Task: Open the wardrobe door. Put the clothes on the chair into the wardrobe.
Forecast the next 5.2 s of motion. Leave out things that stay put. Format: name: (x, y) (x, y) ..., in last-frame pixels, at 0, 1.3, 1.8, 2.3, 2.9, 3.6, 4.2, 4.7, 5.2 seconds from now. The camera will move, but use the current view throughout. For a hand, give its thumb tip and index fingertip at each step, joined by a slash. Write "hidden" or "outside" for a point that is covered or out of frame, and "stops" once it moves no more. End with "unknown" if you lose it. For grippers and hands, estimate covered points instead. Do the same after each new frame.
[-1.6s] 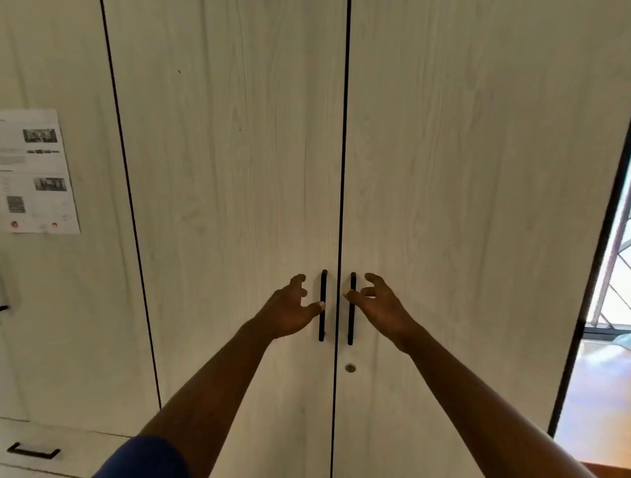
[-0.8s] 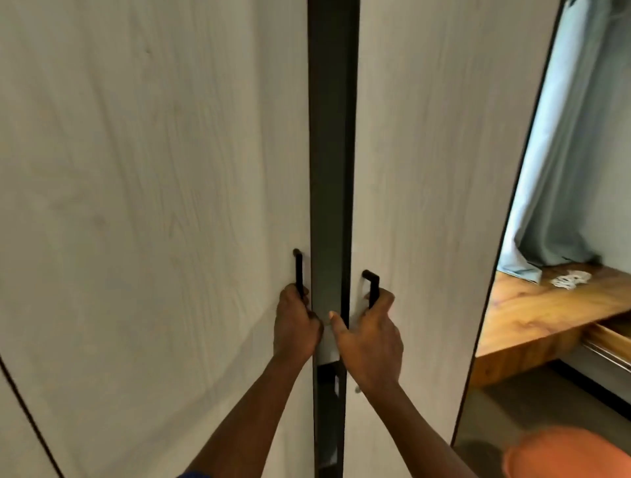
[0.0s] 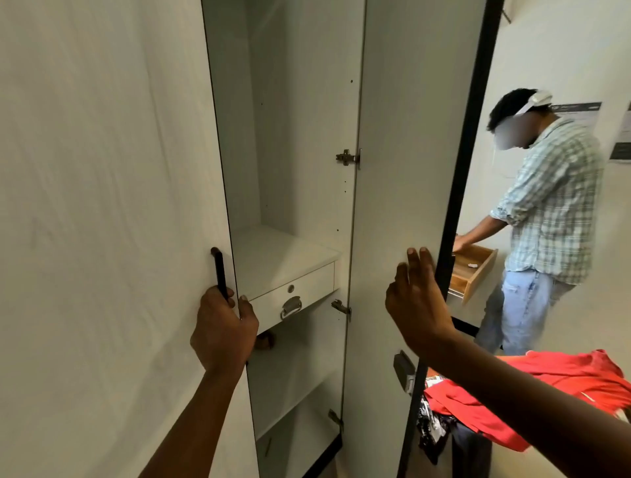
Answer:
light wood wardrobe door: (113, 237) (198, 269) (203, 293) (205, 334) outside hidden hidden hidden hidden
light wood wardrobe door with lock: (404, 227) (447, 204) (431, 197) (403, 238) stops
left hand: (243, 299)/(230, 297) (254, 301)/(240, 312) (264, 310)/(247, 326) (266, 344)/(252, 377) outside unknown
right hand: (412, 298)/(410, 267) (383, 241)/(376, 214) (380, 237)/(370, 213) (345, 274)/(332, 254) outside unknown

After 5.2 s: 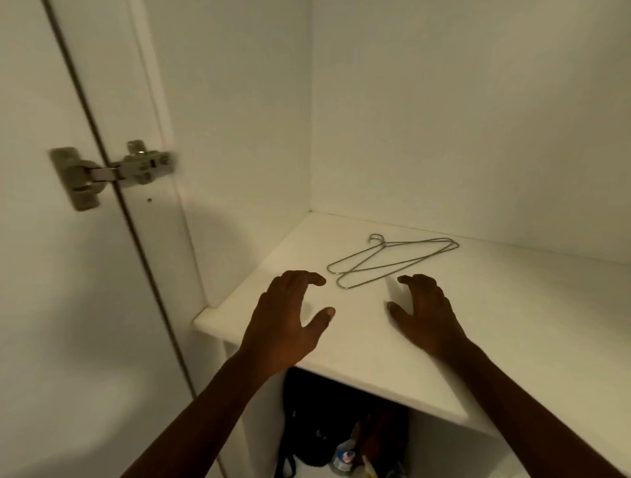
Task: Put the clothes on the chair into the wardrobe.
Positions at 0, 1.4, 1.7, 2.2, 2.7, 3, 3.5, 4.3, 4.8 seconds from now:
left hand: (332, 309)/(325, 281) outside unknown
right hand: (392, 307)/(402, 279) outside unknown

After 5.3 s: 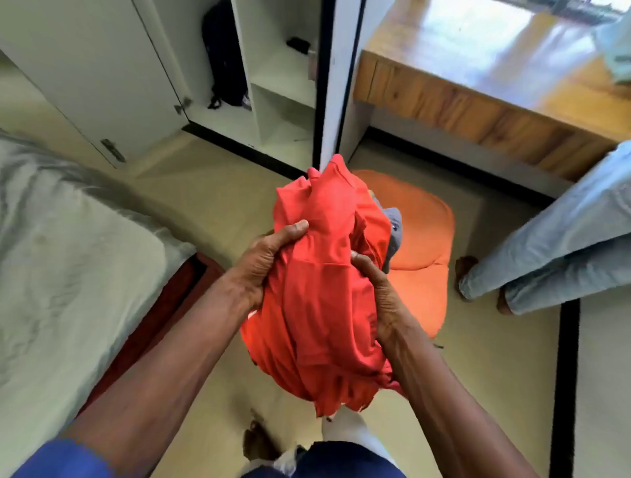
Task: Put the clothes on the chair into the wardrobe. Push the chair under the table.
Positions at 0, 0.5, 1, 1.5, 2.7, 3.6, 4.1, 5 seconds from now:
pile of mixed clothes: (323, 286) (127, 244) (84, 25) outside outside outside outside hidden
red top with white piping: (296, 320) (108, 290) (75, 58) outside outside outside outside hidden
left hand: (304, 231)/(308, 234) outside/(48, 160) outside outside outside outside outside (237, 134)/(267, 140)
right hand: (338, 259)/(326, 254) (108, 207)/(132, 182) outside outside outside outside outside (226, 161)/(240, 165)

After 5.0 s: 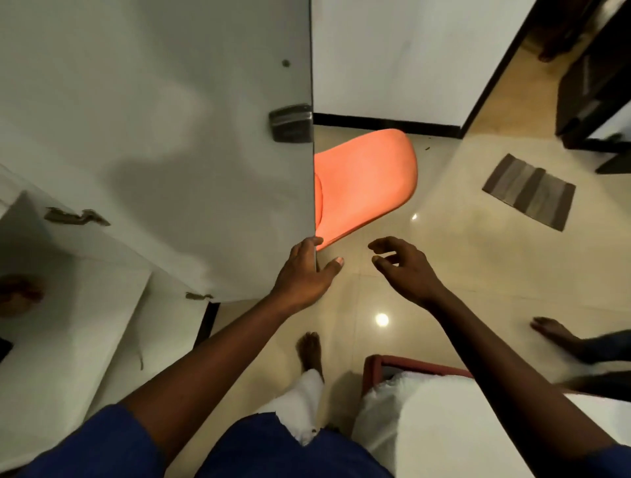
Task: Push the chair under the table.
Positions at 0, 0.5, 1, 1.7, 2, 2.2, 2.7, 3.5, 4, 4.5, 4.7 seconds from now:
orange chair: (360, 185) (360, 185) (360, 185) (341, 168) (336, 171) (338, 171) (332, 164) (252, 160) (220, 165) (194, 171) (190, 180)
left hand: (344, 253)/(325, 234) (373, 192)/(363, 201) (381, 184)/(374, 199) (406, 190)/(391, 208) (397, 201)/(396, 208) (396, 198)/(392, 207) (382, 190)/(378, 202) (284, 179)/(283, 188) (232, 184)/(235, 203) (177, 184)/(179, 202) (177, 193)/(177, 208)
right hand: (378, 253)/(373, 242) (412, 200)/(411, 198) (409, 159)/(409, 153) (402, 142)/(402, 130) (393, 144)/(391, 142) (389, 147)/(384, 146) (374, 143)/(372, 138) (283, 136)/(284, 131) (237, 138)/(244, 138) (197, 141)/(208, 140) (196, 154)/(200, 156)

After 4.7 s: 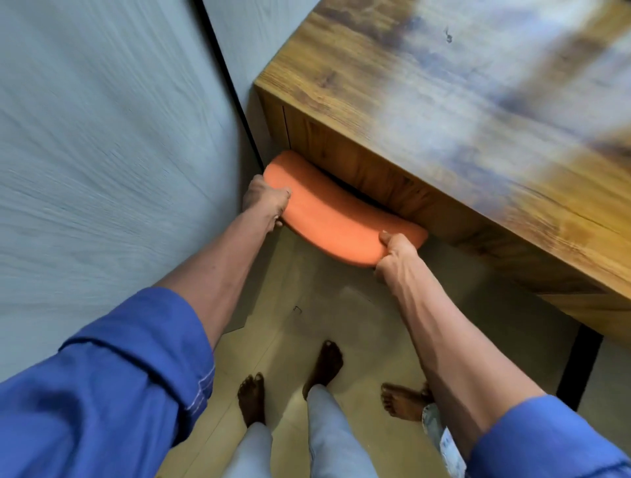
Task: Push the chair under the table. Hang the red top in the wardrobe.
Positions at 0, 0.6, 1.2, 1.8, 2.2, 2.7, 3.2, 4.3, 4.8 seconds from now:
left hand: (288, 189)/(272, 186) (275, 276)/(252, 246) outside outside outside outside outside outside unknown
right hand: (374, 232)/(384, 239) (363, 288)/(396, 265) outside outside outside outside outside outside unknown

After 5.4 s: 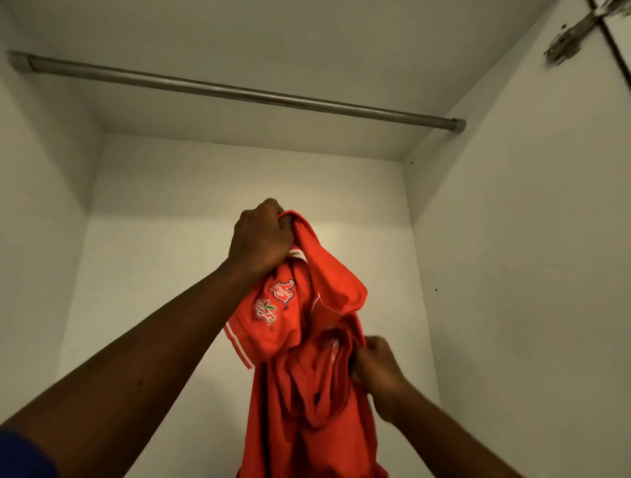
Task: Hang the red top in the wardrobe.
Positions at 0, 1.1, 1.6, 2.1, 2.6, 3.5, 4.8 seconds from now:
red top with white piping: (301, 345) outside outside (342, 375) (387, 375) outside outside
left hand: (285, 213)/(280, 218) (329, 415)/(335, 415) outside (242, 259)/(227, 256) (249, 230)/(244, 230) outside outside
right hand: (344, 351)/(343, 365) (335, 458)/(331, 419) (369, 409)/(373, 406) (414, 244)/(412, 223) (414, 225)/(403, 220) outside outside

